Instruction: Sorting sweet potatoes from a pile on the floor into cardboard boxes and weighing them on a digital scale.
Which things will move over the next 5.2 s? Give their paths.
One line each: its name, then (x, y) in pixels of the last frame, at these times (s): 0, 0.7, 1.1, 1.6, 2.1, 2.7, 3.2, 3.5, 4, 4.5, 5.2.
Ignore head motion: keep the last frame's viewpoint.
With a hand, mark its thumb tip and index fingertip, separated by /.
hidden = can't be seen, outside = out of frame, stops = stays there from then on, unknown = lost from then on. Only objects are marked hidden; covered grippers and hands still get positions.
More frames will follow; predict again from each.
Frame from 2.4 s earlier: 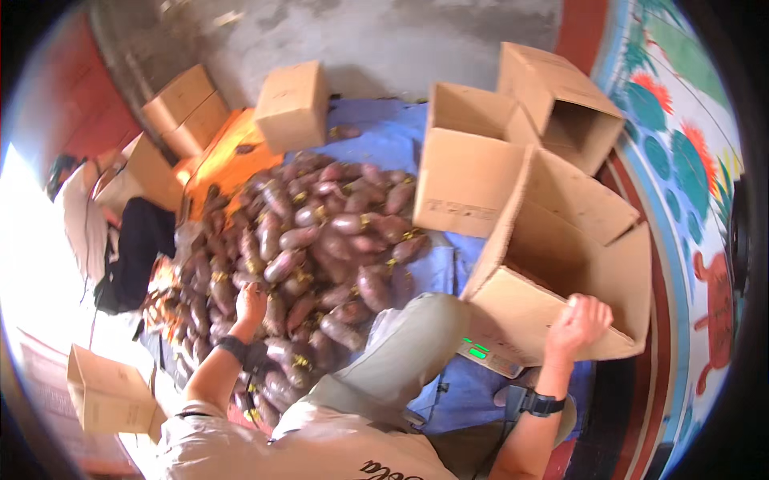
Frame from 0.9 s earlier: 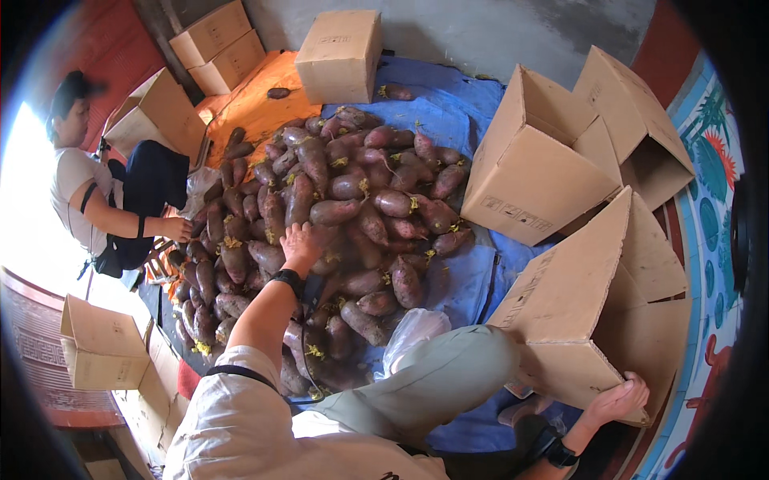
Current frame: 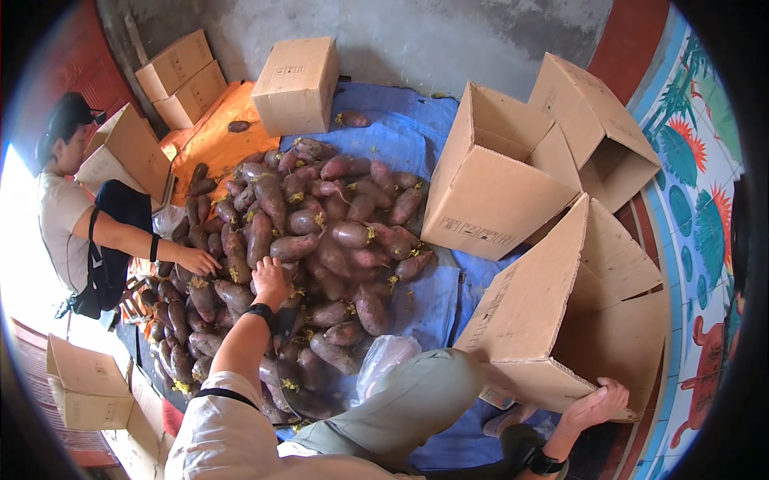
large purple sweet potato: (278, 286) (304, 255) (573, 253) (595, 332) hidden hidden hidden hidden hidden hidden hidden
open cardboard box: (570, 314) (582, 320) (601, 333) (609, 339) (593, 335) (565, 331) (564, 331) (564, 329) (559, 325) (557, 325) (560, 312)
left hand: (288, 289)/(275, 263) (293, 263)/(271, 240) (555, 263)/(534, 195) (583, 349)/(588, 302) (479, 287)/(494, 252) (346, 269)/(342, 253) (332, 278)/(332, 265) (258, 290)/(253, 280) (254, 308)/(247, 297) (316, 338)/(311, 321) (363, 298)/(364, 286)
right hand: (606, 386)/(603, 382) (602, 381)/(599, 377) (594, 376)/(592, 378) (595, 374)/(591, 377) (598, 374)/(591, 374) (608, 367)/(607, 362) (608, 371)/(606, 364) (607, 374)/(606, 367) (608, 378)/(607, 370) (609, 380)/(609, 372) (607, 388)/(604, 382)

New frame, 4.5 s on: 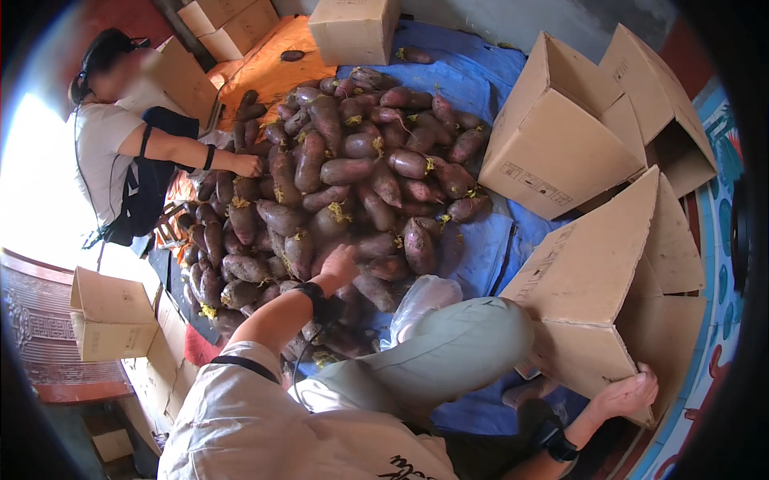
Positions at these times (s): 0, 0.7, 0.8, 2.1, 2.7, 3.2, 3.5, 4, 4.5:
oblong purple sweet potato: (347, 170) (347, 170) (347, 170) (354, 173) (402, 213) hidden hidden hidden hidden
open cardboard box: (608, 298) (613, 284) (614, 284) (616, 279) (638, 300) (641, 331) (646, 326) (640, 322) (634, 310)
left hand: (356, 269)/(353, 251) (411, 232)/(414, 220) (411, 231)/(413, 219) (380, 197)/(377, 196) (395, 165)/(394, 177) unknown
right hand: (644, 373)/(644, 365) (641, 381)/(638, 374) (641, 380)/(638, 374) (640, 383)/(639, 374) (636, 367)/(632, 362) (638, 360)/(633, 360) stops

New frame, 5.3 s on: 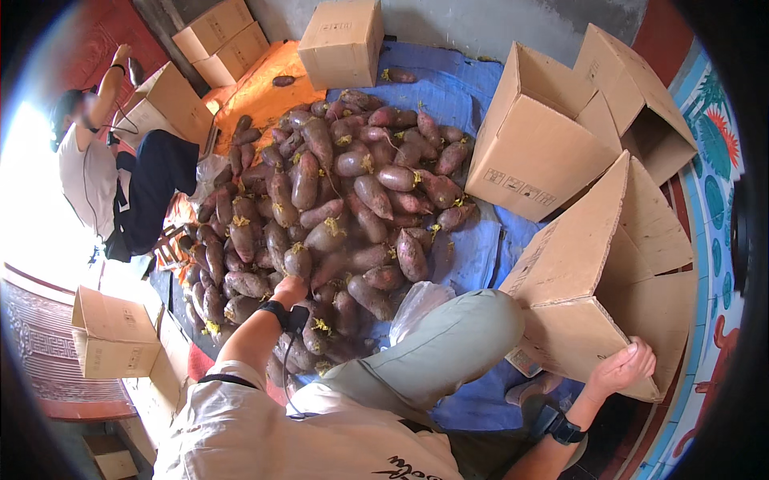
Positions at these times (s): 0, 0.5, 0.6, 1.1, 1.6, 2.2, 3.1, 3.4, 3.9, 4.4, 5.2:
purple sweet potato: hidden hidden hidden hidden (316, 306) (318, 267) (657, 302) hidden hidden hidden hidden
open cardboard box: (603, 278) (595, 277) (594, 277) (599, 280) (602, 274) (624, 275) (640, 308) (644, 297) (630, 289) (612, 282) (599, 276)
left hand: (299, 289)/(295, 290) (312, 302)/(308, 298) (317, 302)/(313, 298) (320, 290)/(310, 288) (323, 295)/(324, 299) (330, 255)/(329, 255) (676, 262)/(676, 266) (612, 301)/(609, 300) (452, 203)/(453, 194) (294, 272)/(299, 273) (314, 293)/(313, 291)
right hand: (636, 340)/(635, 334) (638, 344)/(638, 338) (639, 344)/(638, 339) (642, 352)/(642, 346) (634, 341)/(633, 336) (629, 338)/(626, 336) (621, 332)/(620, 333) (621, 328)/(621, 329) (629, 331)/(625, 330) (635, 335)/(634, 332) (639, 337)/(640, 330)

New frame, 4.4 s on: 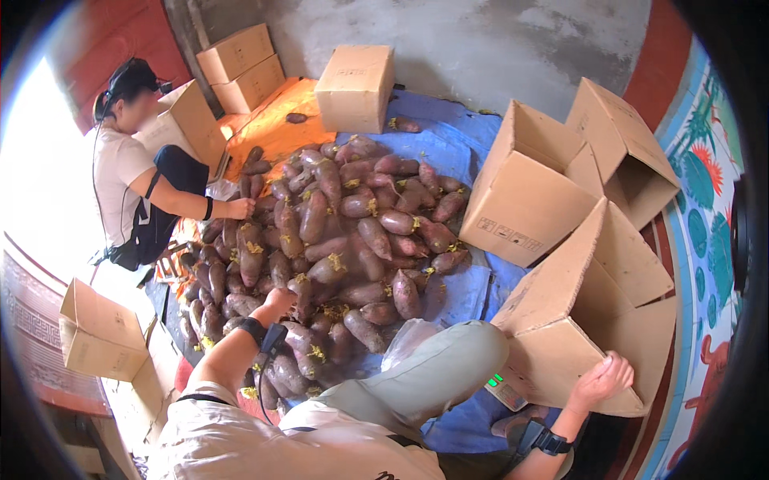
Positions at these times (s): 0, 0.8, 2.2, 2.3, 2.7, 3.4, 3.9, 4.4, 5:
open cardboard box: (589, 312) (577, 309) (576, 310) (570, 307) (567, 311) (570, 304) stops
left hand: (295, 302)/(299, 303) (312, 324)/(310, 322) (368, 316)/(366, 307) (355, 311)/(351, 304) (354, 315)/(352, 313) (393, 292)/(395, 274) (399, 301)/(405, 289) (403, 319)/(411, 305) (399, 318)/(404, 296)
right hand: (611, 355)/(611, 354) (616, 357)/(618, 352) (614, 365)/(617, 359) (615, 358)/(617, 354) (616, 362)/(617, 358) (618, 369)/(618, 363) stops

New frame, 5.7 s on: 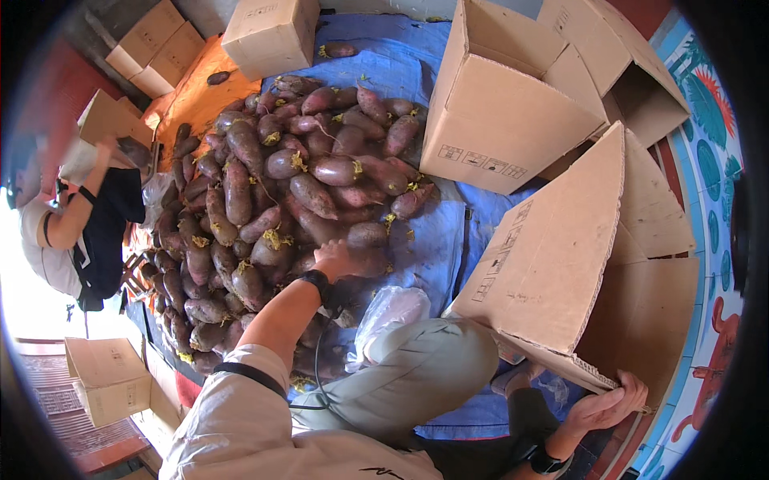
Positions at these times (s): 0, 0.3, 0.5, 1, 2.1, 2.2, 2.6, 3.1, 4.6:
plump mottled sweet potato: (365, 262) (372, 261) (371, 261) (362, 258) (355, 259) (354, 259) (355, 257) (352, 246) (680, 320)
open cardboard box: (584, 266) (586, 265) (585, 263) (587, 263) (587, 265) (588, 267) (587, 263) (604, 266) (638, 338)
left hand: (362, 269)/(342, 246) (364, 273)/(363, 245) (362, 277)/(372, 251) (362, 272)/(372, 251) (391, 278)/(392, 271) (390, 280)/(392, 272) (389, 278)/(390, 272) (373, 249)/(372, 248) (705, 262)/(709, 243)
right hand: (623, 387)/(623, 374) (622, 390)/(622, 375) (623, 393)/(623, 377) (622, 397)/(622, 382) (618, 404)/(621, 386) (617, 403)/(619, 388) (617, 399)/(615, 387) (614, 390)/(614, 377) (602, 369)/(605, 367)

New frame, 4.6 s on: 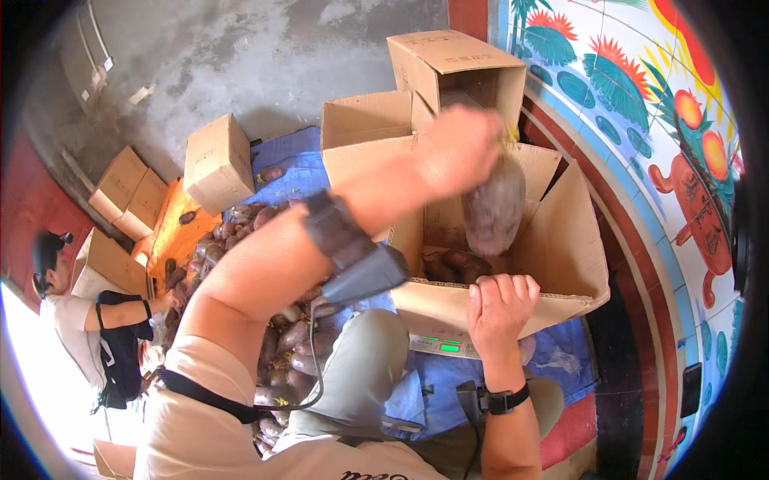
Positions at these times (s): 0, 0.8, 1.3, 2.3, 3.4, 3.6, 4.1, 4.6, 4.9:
open cardboard box: (495, 246) (467, 240) (447, 240) (440, 239) (440, 238) (441, 238) (443, 237) (448, 236) (452, 238)
left hand: (493, 151)/(483, 138) (406, 196)/(397, 181) (259, 311)/(257, 308) (300, 361)/(296, 348) (256, 333)/(250, 323) (257, 330)/(257, 325) (255, 328)/(246, 320) (253, 302)/(247, 300) (251, 295)/(248, 295)
right hand: (477, 287)/(482, 284) (479, 276)/(486, 273) (488, 275)/(493, 270) (498, 280)/(505, 274) (506, 287)/(515, 280) (508, 287)/(516, 279) (511, 285)/(520, 276) (525, 294)/(531, 281) (527, 293)/(531, 278)

